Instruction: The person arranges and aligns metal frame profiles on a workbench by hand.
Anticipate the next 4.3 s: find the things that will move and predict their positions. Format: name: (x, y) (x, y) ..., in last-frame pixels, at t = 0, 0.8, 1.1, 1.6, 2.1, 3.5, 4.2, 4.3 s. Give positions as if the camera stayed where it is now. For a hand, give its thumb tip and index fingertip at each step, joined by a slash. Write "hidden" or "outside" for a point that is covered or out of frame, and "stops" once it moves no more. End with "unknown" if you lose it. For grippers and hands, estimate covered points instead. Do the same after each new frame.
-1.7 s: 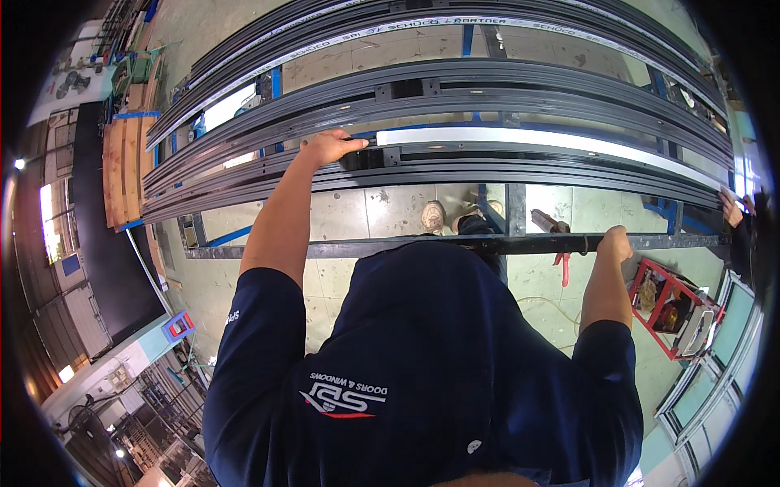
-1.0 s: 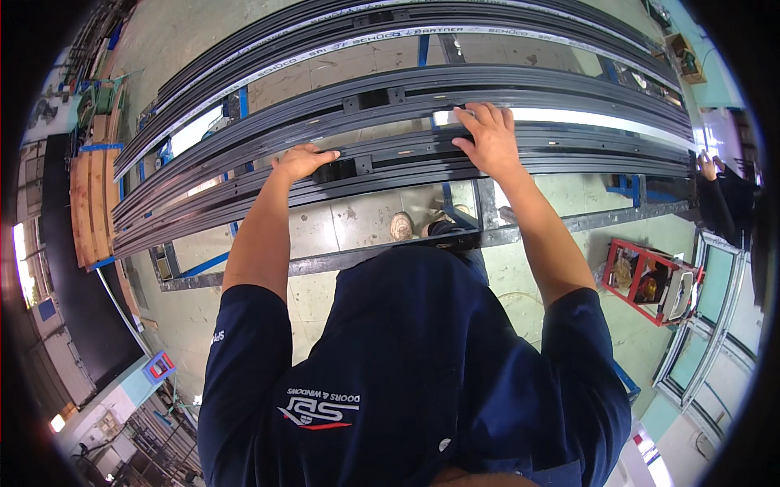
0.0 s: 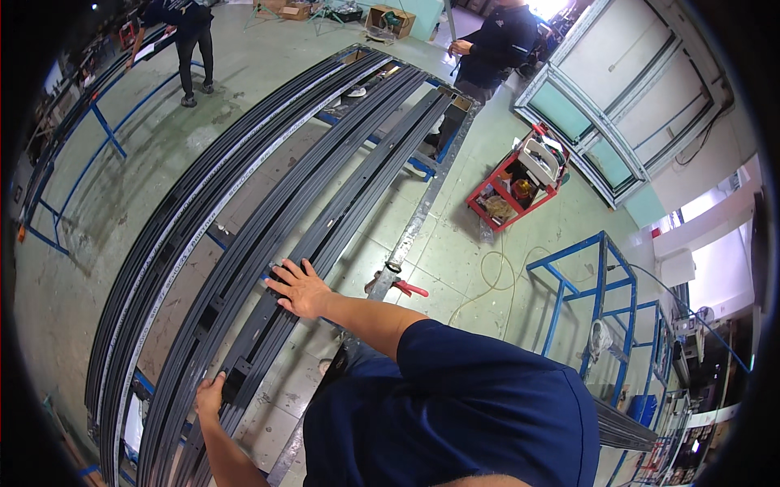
left hand: (222, 375)/(215, 381) (230, 366)/(216, 374) (236, 363)/(223, 369) (235, 363)/(222, 370) (223, 373)/(212, 377) stops
right hand: (281, 300)/(266, 279) (287, 296)/(274, 274) (300, 290)/(284, 271) (301, 285)/(283, 266) (282, 301)/(268, 281) unknown

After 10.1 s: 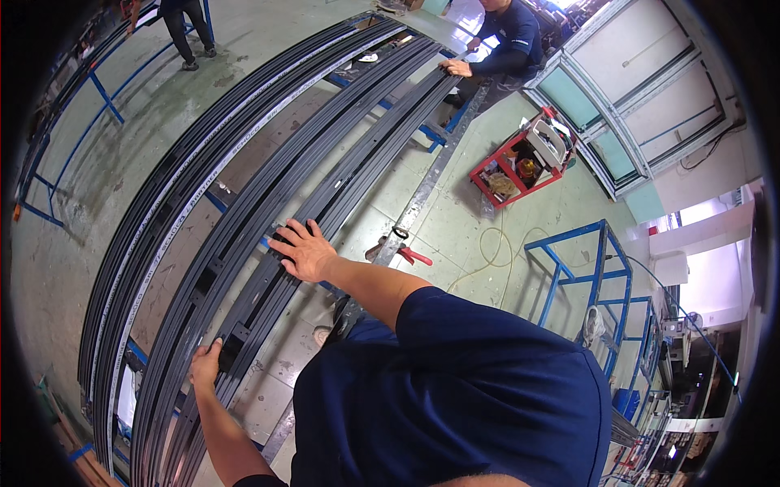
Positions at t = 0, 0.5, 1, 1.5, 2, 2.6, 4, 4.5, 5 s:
left hand: (219, 340)/(212, 349) (218, 339)/(212, 349) (221, 345)/(216, 355) (220, 357)/(212, 364) (219, 351)/(214, 359) (218, 352)/(214, 360) (223, 348)/(215, 356) (223, 344)/(211, 352) (225, 341)/(213, 350)

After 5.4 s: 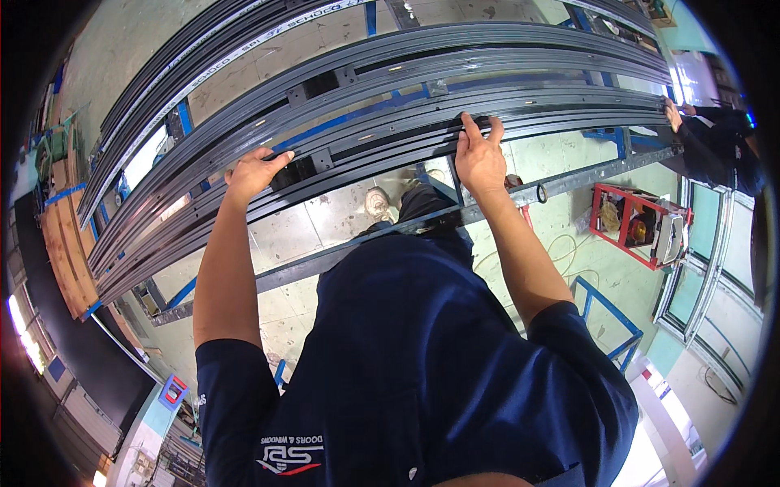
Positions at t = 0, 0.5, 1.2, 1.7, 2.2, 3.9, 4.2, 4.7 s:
left hand: (292, 155)/(271, 156) (292, 156)/(270, 157) (278, 162)/(268, 159) (271, 166)/(252, 164) stops
right hand: (464, 134)/(466, 115) (446, 144)/(441, 117) (432, 146)/(424, 122) (432, 147)/(424, 122) (378, 181)/(377, 142) (319, 201)/(301, 164) (319, 200)/(306, 162) (336, 190)/(324, 155)

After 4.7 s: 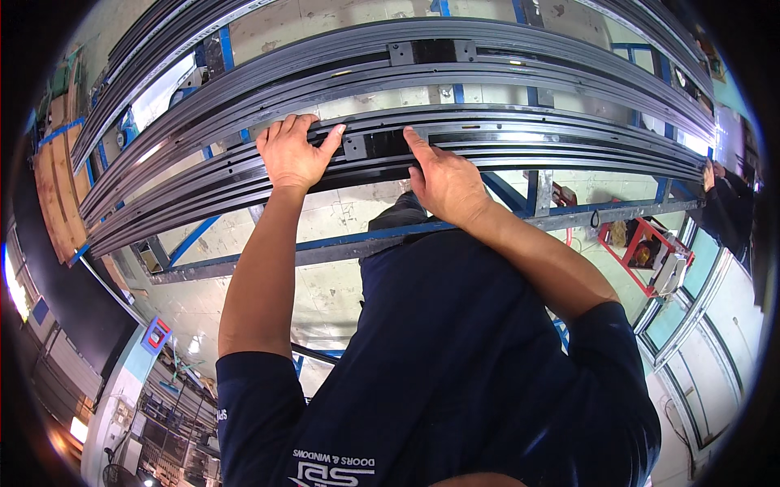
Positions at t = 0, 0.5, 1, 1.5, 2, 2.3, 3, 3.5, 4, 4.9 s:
right hand: (417, 171)/(412, 128) (416, 172)/(411, 128) (417, 173)/(411, 128) (417, 173)/(413, 128) (391, 165)/(385, 137) (385, 168)/(380, 137) (373, 179)/(380, 124) (398, 185)/(385, 160) (398, 182)/(387, 158) (400, 178)/(387, 157)

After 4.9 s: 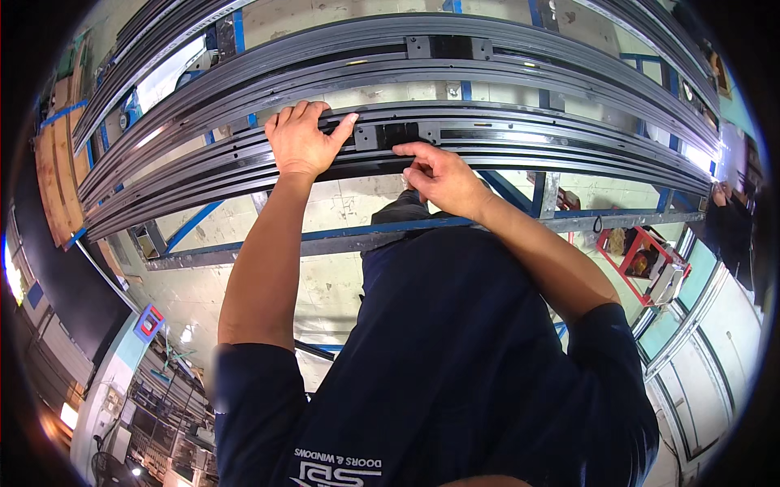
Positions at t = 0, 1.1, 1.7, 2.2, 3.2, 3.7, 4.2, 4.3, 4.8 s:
right hand: (408, 173)/(397, 151) (408, 175)/(397, 154) (407, 174)/(397, 154) (408, 174)/(396, 153) (415, 178)/(406, 156) (513, 167)/(517, 148) (619, 163)/(605, 166) (620, 163)/(602, 163) (624, 172)/(605, 172)

